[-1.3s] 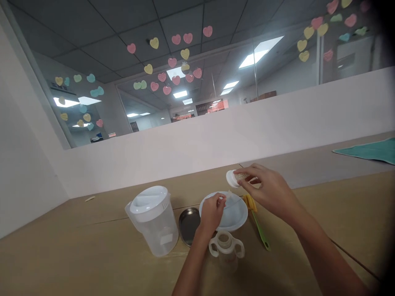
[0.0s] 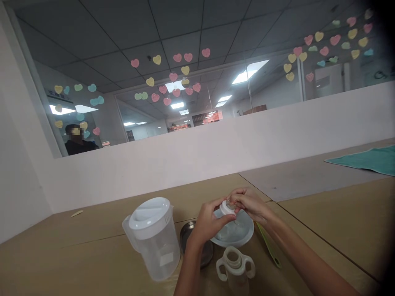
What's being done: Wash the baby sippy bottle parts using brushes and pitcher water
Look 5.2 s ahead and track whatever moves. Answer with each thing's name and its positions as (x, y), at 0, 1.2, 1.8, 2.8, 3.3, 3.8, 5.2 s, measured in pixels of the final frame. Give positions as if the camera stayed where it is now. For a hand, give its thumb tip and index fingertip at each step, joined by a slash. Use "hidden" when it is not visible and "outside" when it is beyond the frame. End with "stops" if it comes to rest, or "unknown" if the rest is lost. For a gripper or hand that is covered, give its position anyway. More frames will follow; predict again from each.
white screw collar ring: (226, 209) (221, 208) (215, 224) (225, 238) stops
clear pitcher with white lid: (155, 238) (155, 238) (155, 238) (155, 238) (162, 232) (160, 221) (182, 210)
translucent silicone nipple: (231, 203) (230, 202) (235, 211) (237, 232) stops
left hand: (238, 218)/(237, 206) (230, 212)/(231, 197) (221, 229)/(217, 218) (141, 215)/(130, 215) (136, 207)/(144, 208) (156, 197)/(151, 191) (194, 194)/(194, 190)
right hand: (231, 202)/(230, 202) (229, 206)/(224, 204) (235, 215)/(233, 209) (257, 219)/(256, 219) (259, 219)/(258, 223) stops

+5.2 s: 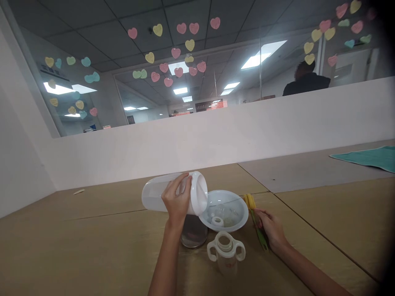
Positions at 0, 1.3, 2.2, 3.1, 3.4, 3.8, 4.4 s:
clear pitcher with white lid: (175, 193) (187, 211) (163, 207) (152, 212) stops
yellow sponge brush with green handle: (255, 218) (255, 218) (255, 218) (255, 218) (255, 218) (255, 212) (266, 206)
left hand: (189, 179)/(189, 175) (177, 178)/(171, 171) (144, 183)/(137, 181) (125, 195)/(117, 188) (181, 178)/(182, 170) (222, 215)/(235, 218) (218, 208)/(229, 208)
right hand: (254, 209)/(253, 211) (254, 209)/(253, 211) (255, 210)/(254, 211) (253, 221)/(258, 229) (253, 225)/(255, 228) (250, 222)/(250, 226) (264, 202)/(267, 206)

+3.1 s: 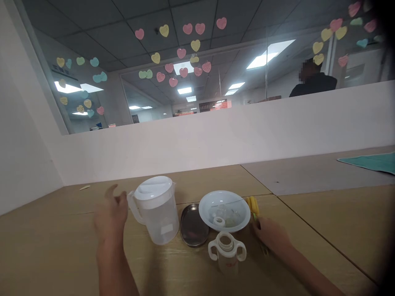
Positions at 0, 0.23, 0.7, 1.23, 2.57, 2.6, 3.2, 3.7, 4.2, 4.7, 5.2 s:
yellow sponge brush with green handle: (256, 217) (256, 217) (256, 214) (268, 207) (234, 209) (234, 209) (239, 203) (242, 202) (242, 201) (239, 208) (237, 215)
weighted straw with round disc: hidden hidden hidden hidden (198, 199) (197, 206) (193, 216) (190, 224) stops
clear dome bottle cap: (220, 211) (220, 211) (220, 211) (220, 211) (220, 211) (220, 211) (220, 211) (220, 211) (224, 209) (210, 193) (217, 200)
left hand: (130, 192)/(122, 185) (184, 177)/(185, 169) (224, 215)/(237, 219) (219, 208)/(231, 208) (201, 192)/(200, 192) (198, 196)/(198, 195) (205, 213)/(206, 215) (226, 216)/(226, 210) (225, 213)/(226, 204) (221, 203)/(214, 184) (222, 191)/(223, 197)
right hand: (255, 222)/(259, 230) (255, 226)/(257, 229) (252, 223)/(252, 227) (267, 204)/(270, 208) (250, 220)/(242, 213) (250, 221)/(241, 214) (254, 218)/(247, 208) (256, 216)/(249, 207) (256, 215)/(250, 207) (256, 222)/(247, 211) (255, 225)/(246, 216)

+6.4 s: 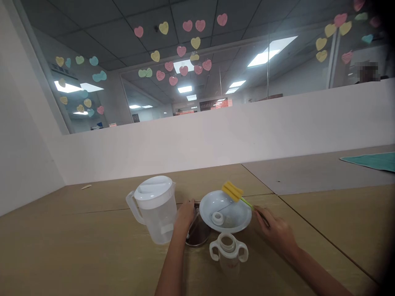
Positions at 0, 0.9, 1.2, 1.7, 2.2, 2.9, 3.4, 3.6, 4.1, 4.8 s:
sippy bottle body with two handles: (228, 253) (228, 253) (228, 253) (228, 253) (228, 253) (228, 253) (228, 253) (228, 253) (225, 222) (204, 194)
white screw collar ring: (217, 218) (217, 218) (217, 218) (217, 218) (220, 220) (193, 223) (198, 232) stops
yellow sponge brush with green handle: (244, 201) (242, 205) (245, 204) (243, 203) (240, 206) (239, 207) (239, 207) (240, 206) (253, 200) (242, 200)
translucent silicone nipple: hidden (215, 191) (197, 204) (196, 232) (196, 232) (196, 232) hidden hidden hidden hidden
left hand: (190, 210)/(196, 202) (219, 199)/(218, 188) (197, 207)/(201, 205) (201, 214)/(205, 208) (220, 219)/(220, 218) (195, 223)/(191, 224) (204, 218)/(201, 218) (232, 242)/(223, 223) (230, 235)/(225, 213) (209, 194)/(217, 186)
right hand: (258, 214)/(254, 208) (257, 217)/(252, 212) (258, 214)/(254, 210) (257, 214)/(253, 210) (255, 216)/(251, 211) (255, 219)/(250, 213) (256, 218)/(250, 213) (256, 218)/(250, 212) (268, 218)/(259, 208) (258, 215)/(248, 206)

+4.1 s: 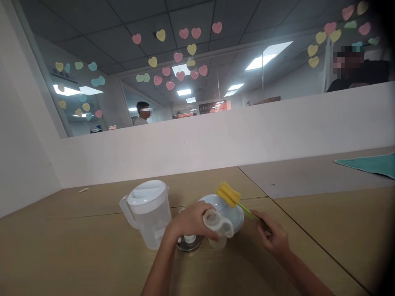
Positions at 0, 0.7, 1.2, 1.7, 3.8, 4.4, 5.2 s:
sippy bottle body with two handles: (217, 227) (198, 199) (208, 203) (206, 204) (235, 268) stops
yellow sponge brush with green handle: (241, 206) (232, 195) hidden (272, 222) (280, 249) stops
thin wire straw brush: (216, 214) (216, 214) (216, 214) (216, 214) (221, 225) (236, 179) (228, 196)
weighted straw with round disc: (181, 235) (181, 235) (181, 235) (181, 235) (181, 235) (208, 198) (213, 211)
left hand: (220, 240)/(217, 218) (202, 199)/(211, 191) (212, 200)/(219, 194) (203, 202)/(212, 197) (189, 220)/(191, 220) (212, 198)/(215, 199) (217, 198)/(221, 203)
right hand: (259, 223)/(250, 213) (249, 220)/(239, 211) (241, 213)/(232, 206) (273, 216)/(270, 219) (223, 211)/(220, 214) (223, 180)/(220, 175) (221, 180)/(216, 181)

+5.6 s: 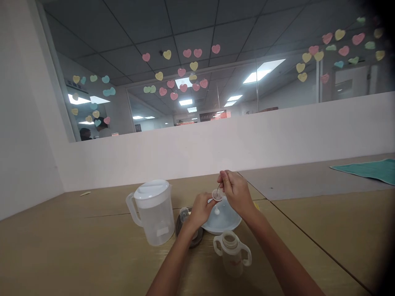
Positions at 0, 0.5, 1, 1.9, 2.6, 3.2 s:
thin wire straw brush: (220, 185) (219, 184) (219, 184) (275, 164) (224, 201) hidden
weighted straw with round disc: (217, 200) (208, 198) (209, 199) (214, 203) (216, 216) (221, 209)
left hand: (219, 196)/(223, 203) (214, 191)/(217, 198) (219, 193)/(220, 199) (215, 196)/(217, 199) (214, 218)/(216, 223) (222, 201)/(227, 207)
right hand: (221, 173)/(219, 184) (210, 183)/(203, 183) (222, 173)/(216, 180) (322, 152)/(292, 157) (232, 195)/(235, 204) (218, 200)/(214, 190)

